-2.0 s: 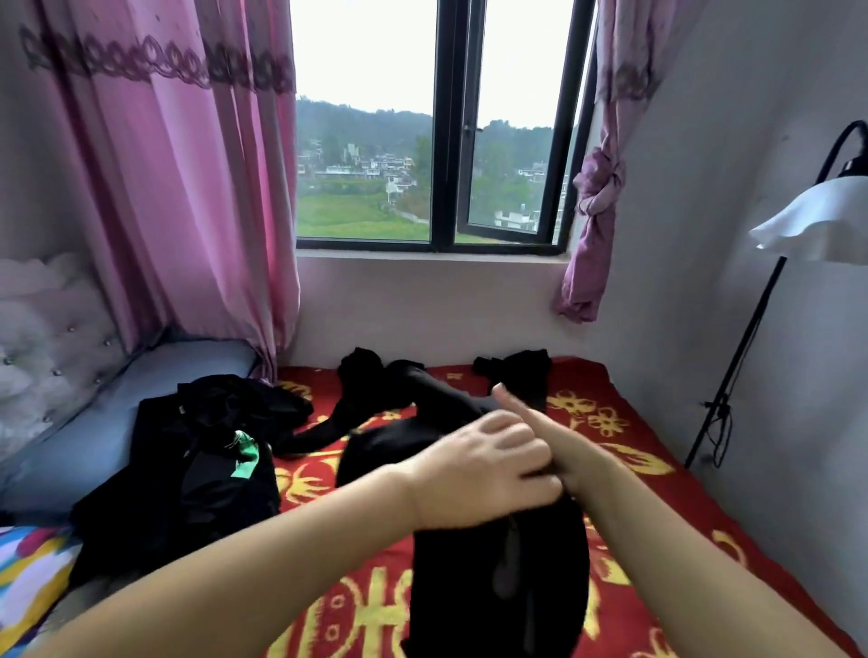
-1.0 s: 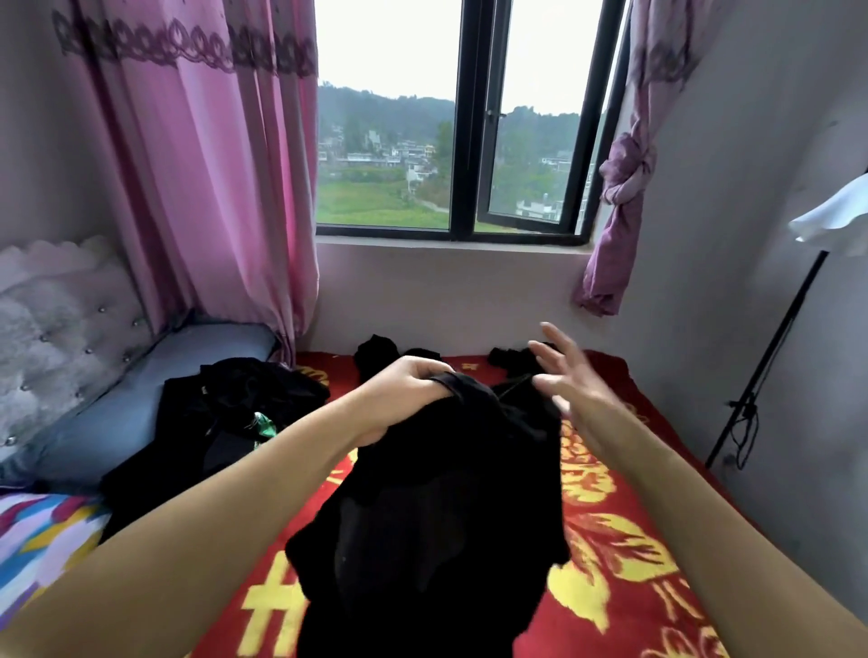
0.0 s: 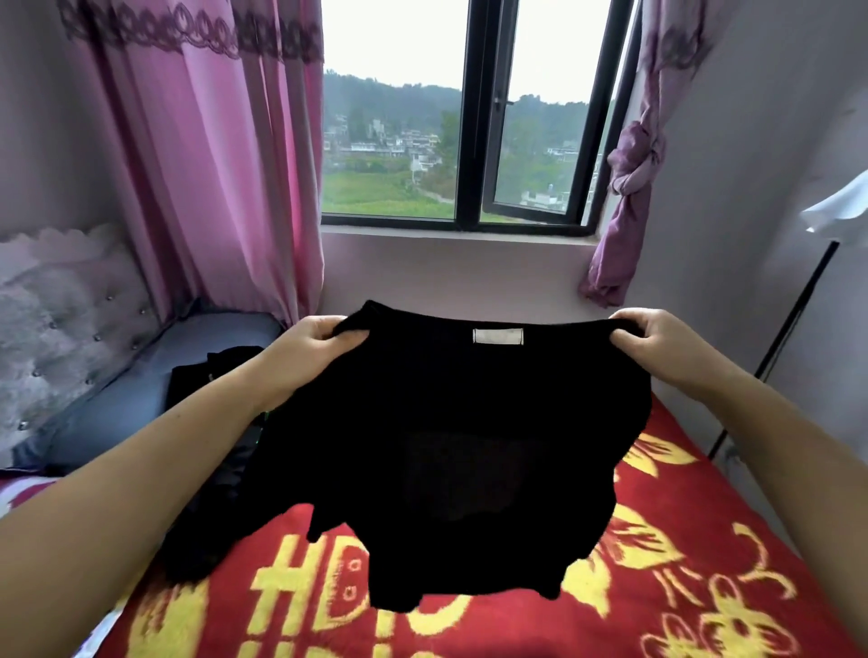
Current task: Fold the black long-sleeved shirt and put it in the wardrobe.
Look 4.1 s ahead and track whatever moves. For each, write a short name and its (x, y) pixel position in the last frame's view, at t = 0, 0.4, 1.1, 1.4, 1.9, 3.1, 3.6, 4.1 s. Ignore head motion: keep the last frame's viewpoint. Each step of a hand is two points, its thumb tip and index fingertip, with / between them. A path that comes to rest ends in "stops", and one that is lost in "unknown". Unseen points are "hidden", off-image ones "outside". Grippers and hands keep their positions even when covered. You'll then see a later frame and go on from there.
black long-sleeved shirt: (468, 448) (469, 446) (481, 466) (428, 435) (411, 423) (418, 390) (412, 388) (424, 422)
left hand: (371, 333)/(385, 338) (378, 323)/(388, 331) (475, 319)/(471, 313) (477, 279)/(478, 289) (457, 267)/(448, 292) (447, 207)/(453, 232) (407, 194)/(403, 212) (371, 276)/(365, 282)
right hand: (604, 334)/(595, 344) (574, 305)/(582, 333) (475, 305)/(464, 296) (509, 385)/(493, 378) (467, 425)/(450, 434) (500, 442)/(491, 455) (520, 392)/(524, 415) (588, 419)/(578, 408)

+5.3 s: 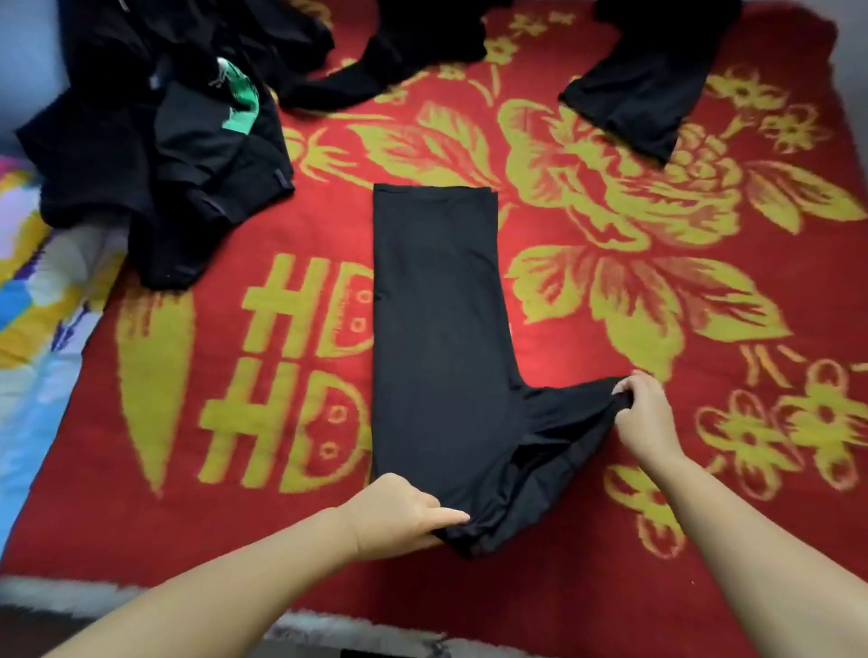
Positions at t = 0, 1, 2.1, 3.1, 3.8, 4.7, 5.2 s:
black long-sleeved shirt: (448, 373) (433, 286) (430, 379) (435, 358) (411, 337) (408, 333) (258, 505)
left hand: (431, 539)/(461, 525) (419, 321)/(410, 293) (378, 466)/(389, 470) (379, 445)/(400, 401) (369, 309)/(361, 291) (380, 371)/(396, 327) (232, 529)/(245, 451)
right hand: (635, 417)/(615, 400) (449, 361)/(438, 329) (485, 471)/(452, 473) (490, 465)/(463, 405) (445, 301)/(444, 281) (454, 354)/(427, 321) (348, 433)/(292, 424)

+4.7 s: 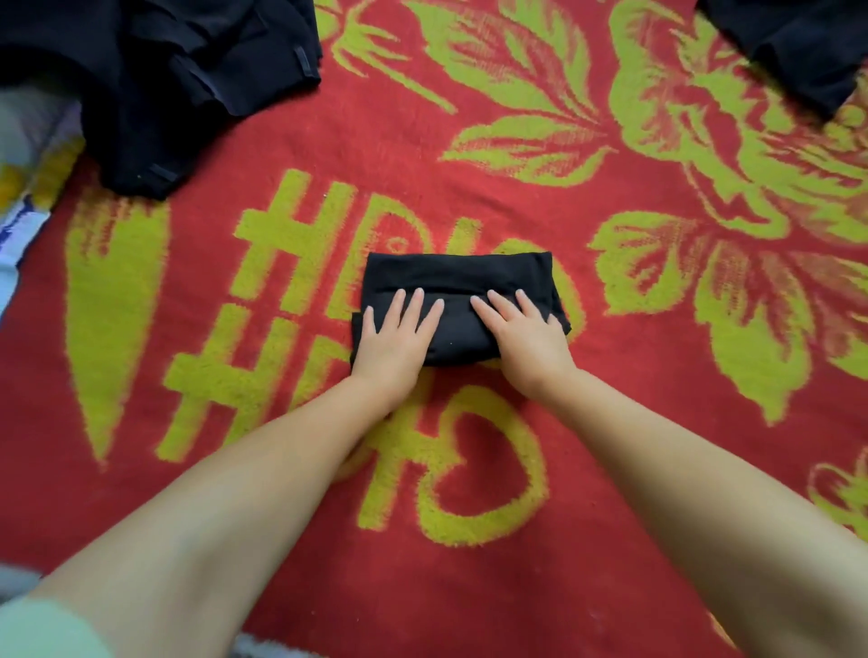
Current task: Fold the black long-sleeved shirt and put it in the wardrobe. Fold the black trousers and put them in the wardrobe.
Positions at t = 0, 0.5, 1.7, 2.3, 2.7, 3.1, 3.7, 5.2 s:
black long-sleeved shirt: (458, 307) (180, 614) outside outside outside outside outside hidden
left hand: (404, 345)/(435, 290) (163, 579)/(193, 464) outside outside outside outside unknown
right hand: (507, 338)/(478, 289) (357, 460)/(272, 429) outside outside outside outside outside (175, 315)/(165, 253)

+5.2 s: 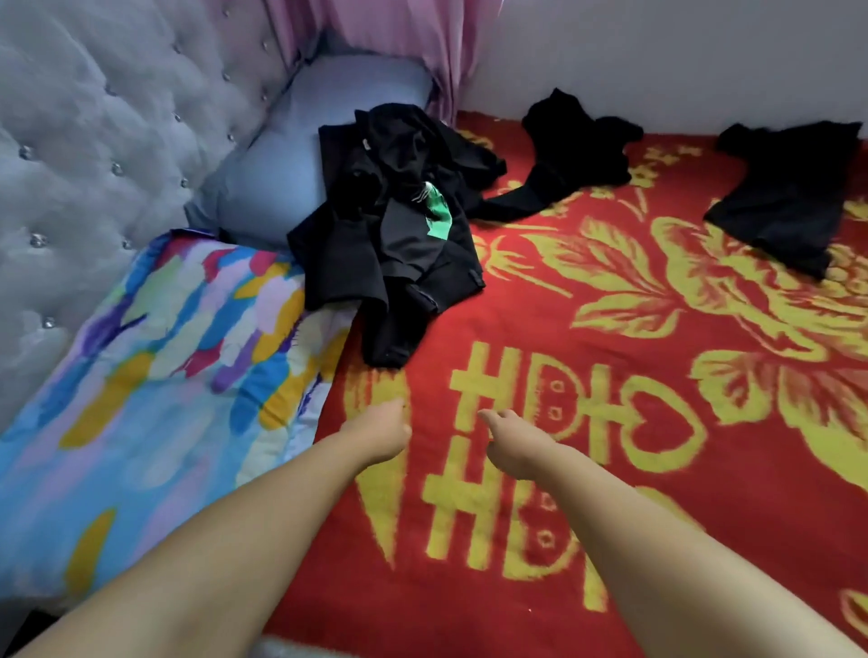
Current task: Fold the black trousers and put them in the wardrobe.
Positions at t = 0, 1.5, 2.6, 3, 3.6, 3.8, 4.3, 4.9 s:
black trousers: (380, 278) (471, 377) outside (767, 553) (590, 447) (560, 357) outside (705, 531)
left hand: (403, 421)/(402, 401) (510, 452)/(517, 441) unknown
right hand: (506, 438)/(479, 404) (565, 375)/(588, 328) unknown

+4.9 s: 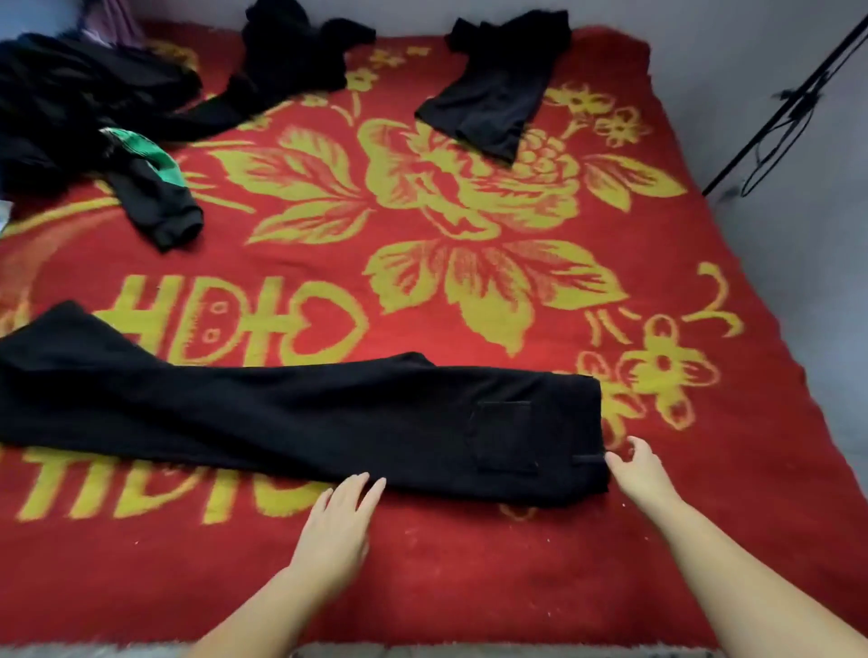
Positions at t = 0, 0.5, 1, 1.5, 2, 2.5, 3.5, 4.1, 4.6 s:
black trousers: (339, 421) (378, 414) (361, 422) (271, 416) (279, 416) (282, 418) (414, 418) (437, 400) (515, 415)
left hand: (340, 583)/(371, 505) (386, 510)/(418, 464) (175, 452)/(198, 401) (98, 368)/(108, 358) (97, 376)/(86, 373) (63, 390)/(49, 407) (251, 420)/(233, 382) (303, 381)/(315, 352) (429, 419)/(418, 386)
right hand: (608, 458)/(632, 443) (596, 410)/(611, 411) (361, 442)/(354, 413) (279, 379)/(284, 373) (285, 374)/(290, 374) (198, 432)/(216, 399) (316, 432)/(335, 393) (328, 417)/(317, 372) (486, 407)/(507, 380)

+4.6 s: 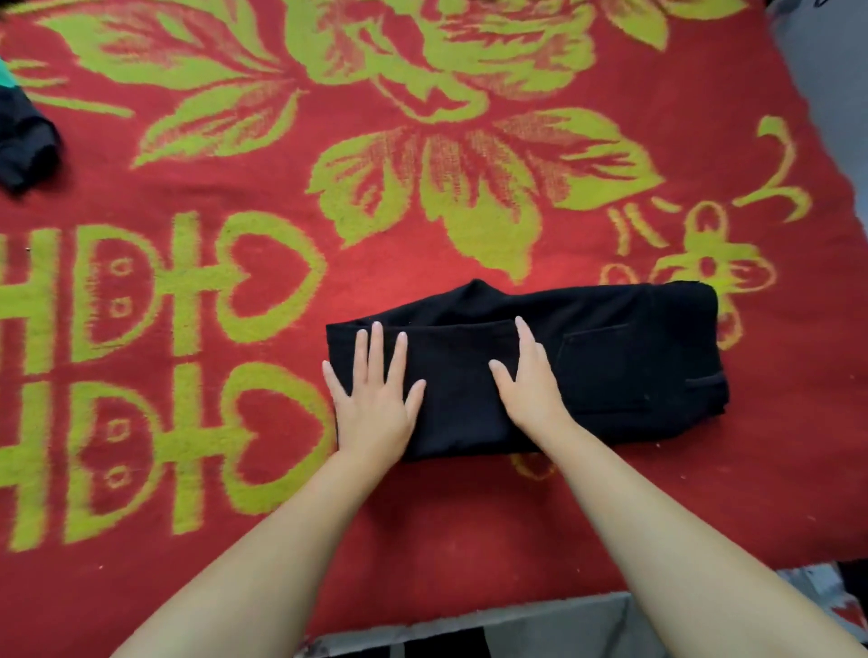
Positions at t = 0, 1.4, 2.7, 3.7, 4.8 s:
black trousers: (529, 369) (618, 363) (561, 341) hidden outside
left hand: (421, 386)/(403, 343) (605, 366)/(586, 324) (516, 406)/(555, 338) unknown
right hand: (491, 361)/(514, 321) (636, 346)/(640, 303) (665, 424)/(605, 357) unknown

